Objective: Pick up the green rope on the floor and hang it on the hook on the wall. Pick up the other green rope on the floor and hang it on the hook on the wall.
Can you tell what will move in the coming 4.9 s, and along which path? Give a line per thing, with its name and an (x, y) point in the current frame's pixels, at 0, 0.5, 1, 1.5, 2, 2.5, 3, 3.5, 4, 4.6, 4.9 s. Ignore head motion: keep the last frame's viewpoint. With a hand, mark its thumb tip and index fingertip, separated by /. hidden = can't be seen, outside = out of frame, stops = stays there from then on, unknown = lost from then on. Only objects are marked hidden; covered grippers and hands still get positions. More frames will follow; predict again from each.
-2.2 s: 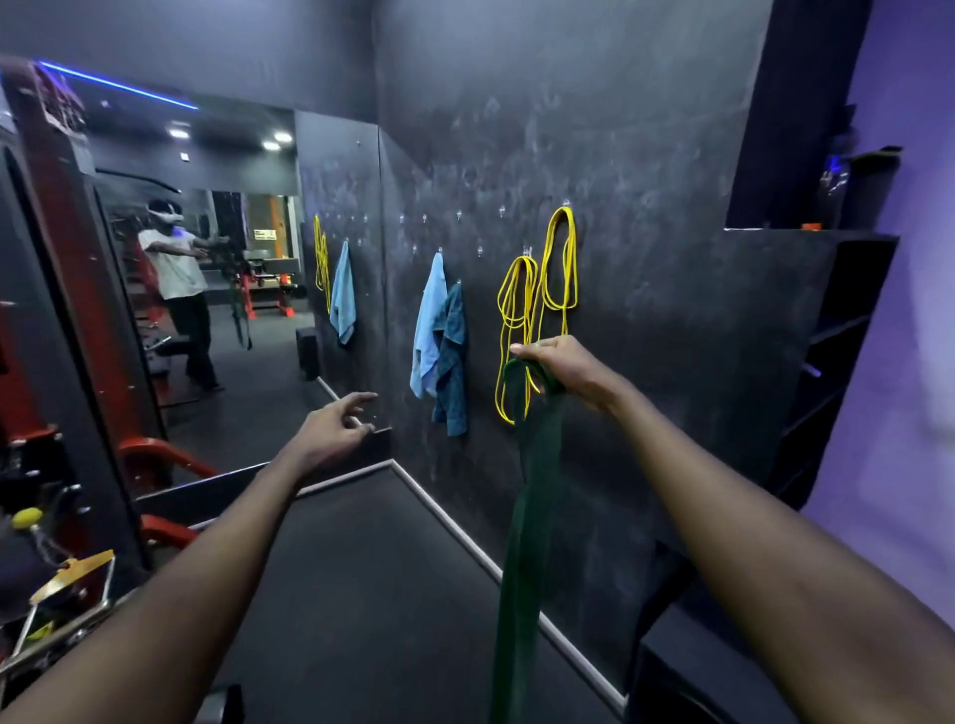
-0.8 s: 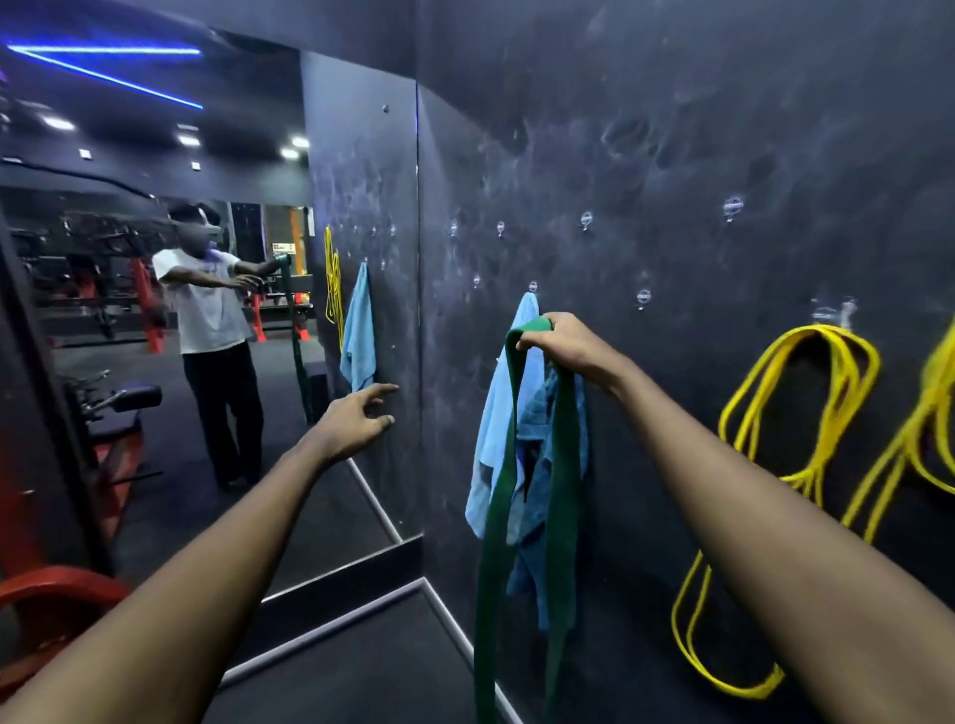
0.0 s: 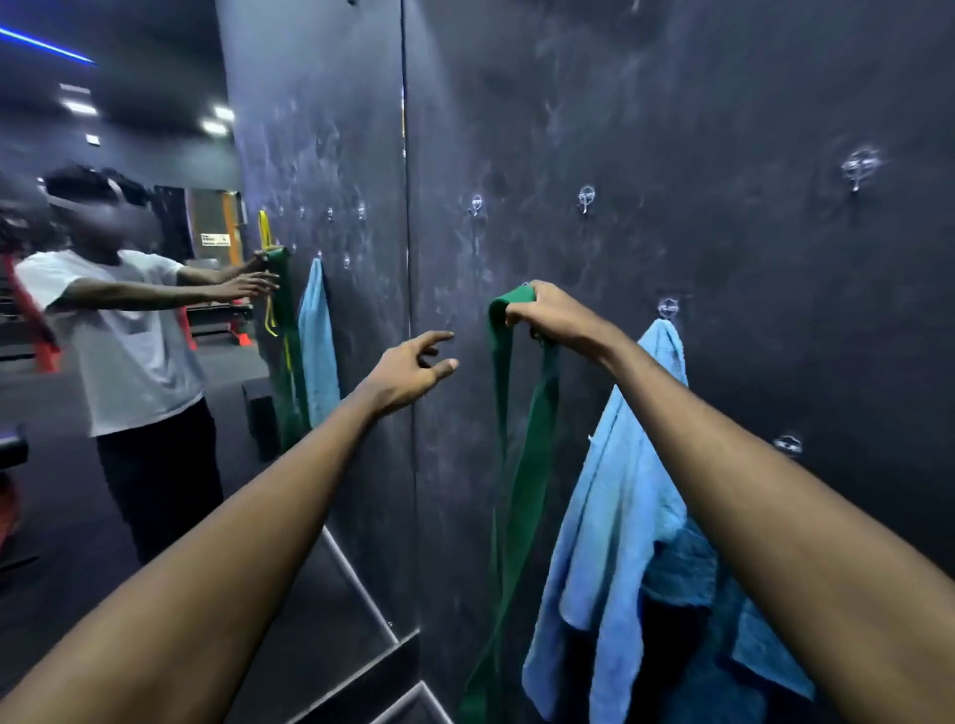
green resistance band: (518, 500) (482, 422) (463, 411) (463, 424) (460, 431) (467, 429) (467, 429) hidden hidden hidden hidden
left hand: (459, 363)/(455, 338) (481, 291)/(489, 294) (492, 285)/(503, 274) (499, 318)/(506, 295) (501, 326)/(506, 298) (488, 336)/(493, 311) (603, 484)/(640, 468) outside unknown
right hand: (512, 319)/(514, 310) (495, 272)/(504, 261) (513, 280)/(516, 270) (523, 308)/(522, 290) (517, 321)/(525, 303) (521, 344)/(542, 331) (772, 603)/(836, 598) unknown

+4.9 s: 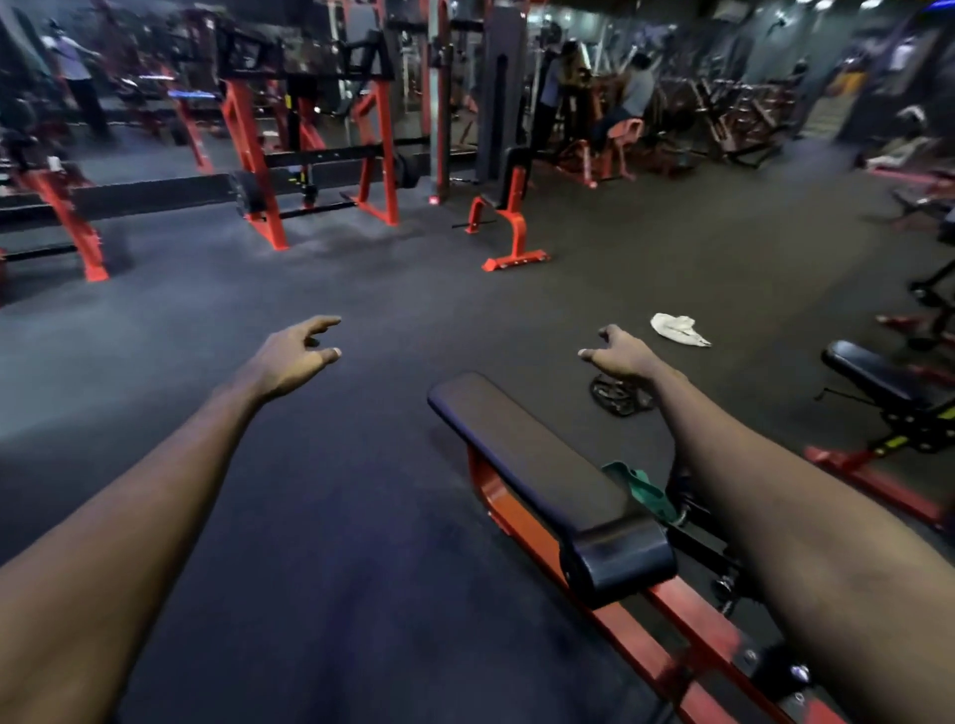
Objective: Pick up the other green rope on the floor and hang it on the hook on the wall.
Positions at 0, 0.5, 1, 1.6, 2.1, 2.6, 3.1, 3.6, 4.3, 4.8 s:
green resistance band: (642, 493) (642, 493) (642, 493) (642, 493) (642, 493) (642, 493) (642, 493) (642, 493) (634, 484) (654, 414)
left hand: (340, 354)/(343, 320) (407, 261)/(414, 244) (453, 225)/(462, 214) (510, 210)/(523, 203) (565, 221)/(578, 218) (612, 259)/(627, 262) (644, 312)/(656, 319) (647, 387)/(657, 397) (632, 418)/(641, 428) (671, 370)/(683, 380)
right hand: (580, 351)/(602, 334) (576, 295)/(601, 290) (579, 263)/(603, 264) (589, 253)/(610, 259) (600, 265)/(614, 280) (598, 297)/(609, 313) (615, 335)/(620, 350) (619, 410)/(621, 425) (600, 451)/(597, 456) (652, 394)/(651, 403)

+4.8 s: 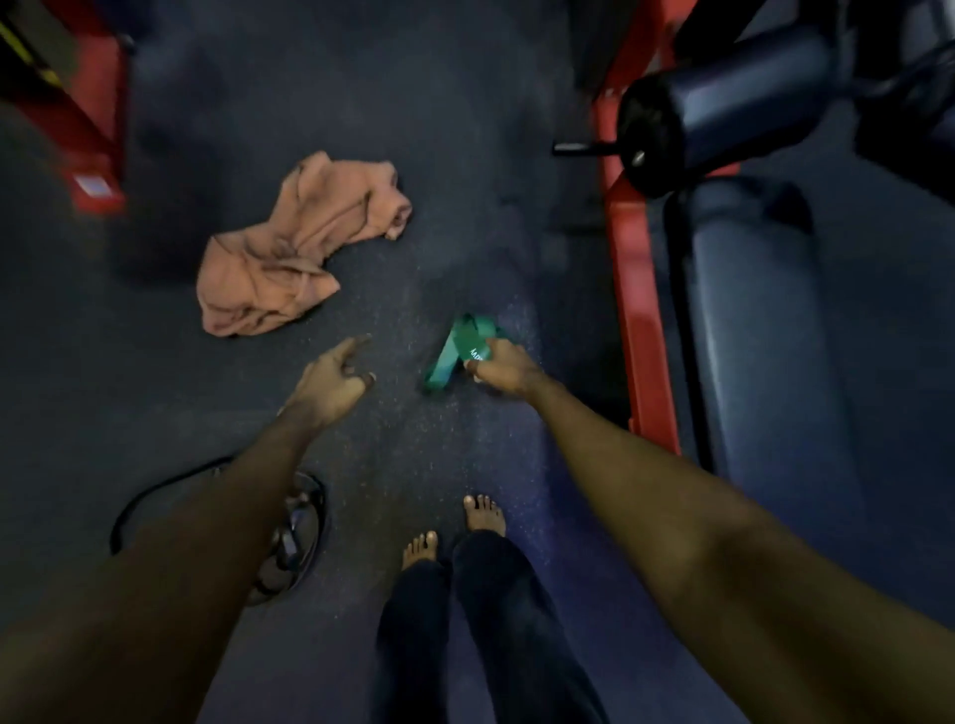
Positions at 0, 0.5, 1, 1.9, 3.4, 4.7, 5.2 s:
green resistance band: (460, 351) (513, 490) outside hidden outside outside outside
left hand: (370, 371)/(367, 331) (362, 443)/(385, 348) outside unknown
right hand: (471, 364)/(475, 358) (630, 492)/(633, 512) unknown

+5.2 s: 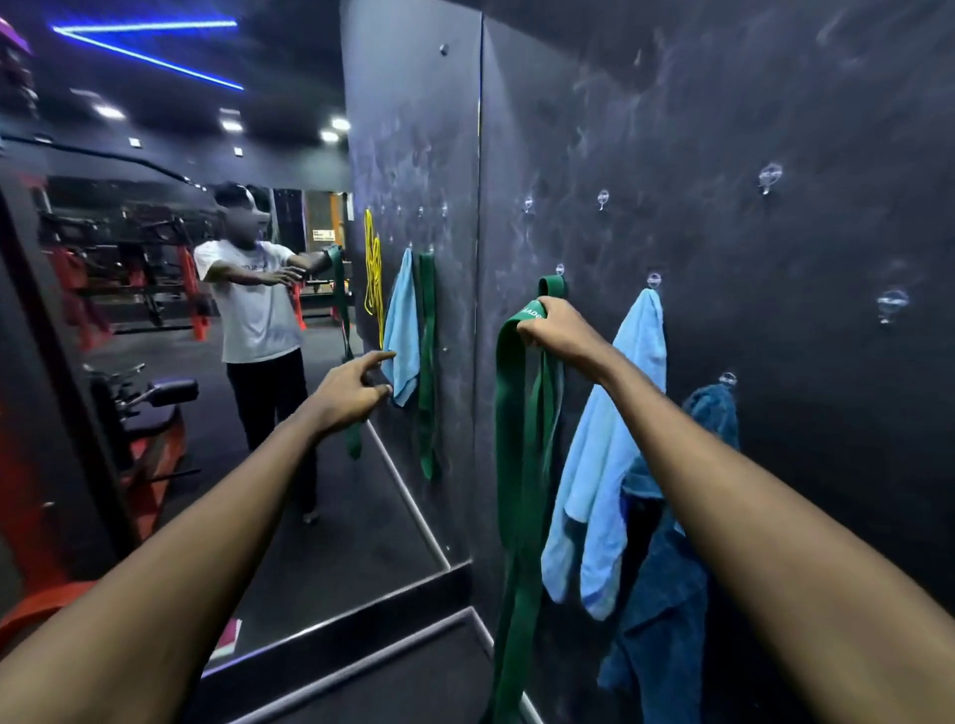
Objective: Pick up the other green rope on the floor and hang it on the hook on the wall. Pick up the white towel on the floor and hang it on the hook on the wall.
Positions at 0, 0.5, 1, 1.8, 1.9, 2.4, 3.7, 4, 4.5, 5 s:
green resistance band: (519, 515) (470, 382) (481, 333) (496, 311) (494, 313) (492, 315) hidden hidden hidden hidden
left hand: (389, 391)/(397, 357) (456, 299)/(458, 283) (486, 241)/(495, 237) (502, 224)/(509, 204) (504, 227)/(511, 208) (510, 237)/(515, 217) (631, 413)/(660, 405) (715, 563)/(782, 571) unknown
right hand: (520, 330)/(525, 327) (481, 278)/(479, 276) (497, 228)/(509, 217) (522, 216)/(525, 209) (521, 218)/(525, 211) (517, 225)/(524, 210) (683, 511)/(716, 529) outside unknown

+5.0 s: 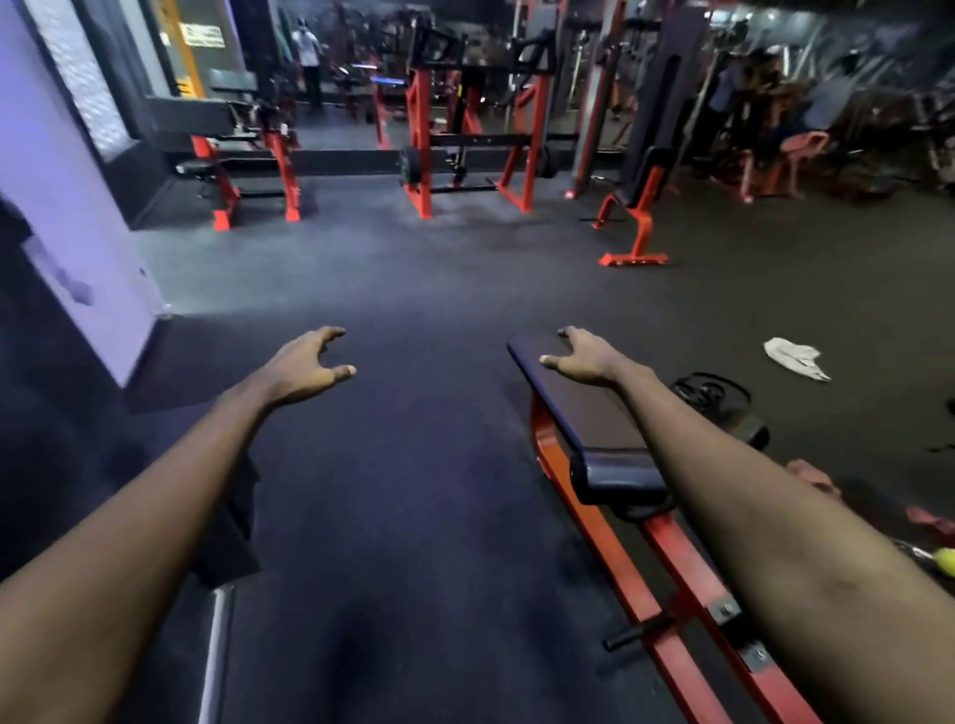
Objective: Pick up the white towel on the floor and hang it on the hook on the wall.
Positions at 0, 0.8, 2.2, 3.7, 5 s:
left hand: (355, 366)/(341, 330) (477, 225)/(475, 212) (606, 180)/(615, 176) (766, 193)/(773, 194) (805, 305)/(808, 309)
right hand: (543, 353)/(565, 331) (597, 253)/(613, 247) (664, 209)/(682, 212) (801, 215)/(815, 221) (805, 324)/(809, 333)

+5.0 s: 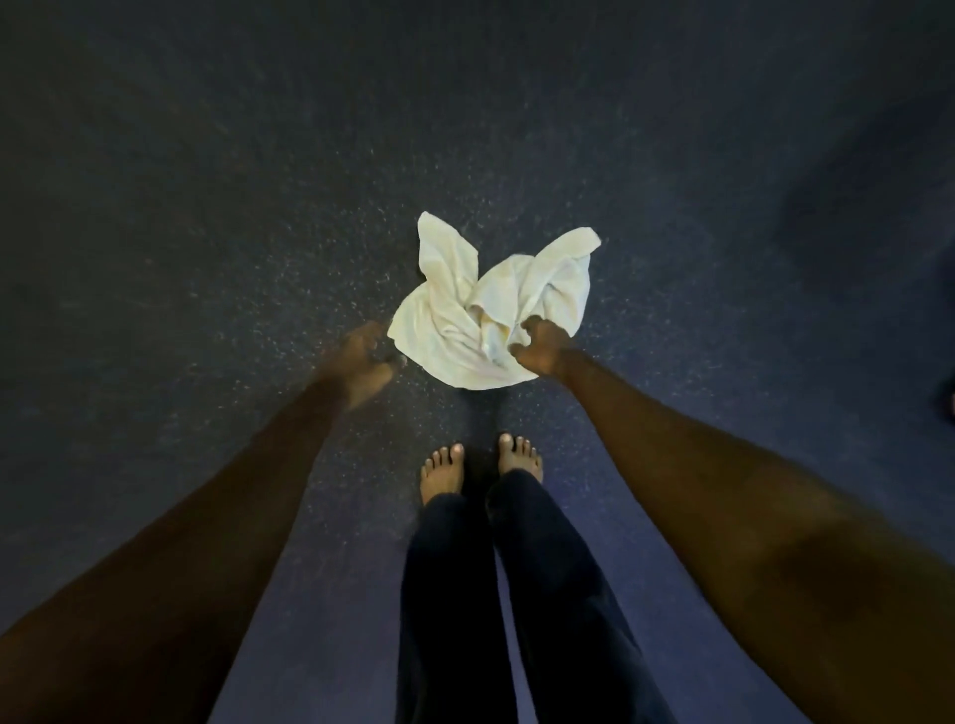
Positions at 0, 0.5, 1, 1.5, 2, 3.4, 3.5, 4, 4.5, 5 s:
white towel: (485, 311) (488, 309) (564, 310) hidden hidden hidden hidden hidden hidden hidden
right hand: (508, 344)/(529, 322) (506, 323)/(500, 322) (676, 274)/(675, 284) unknown

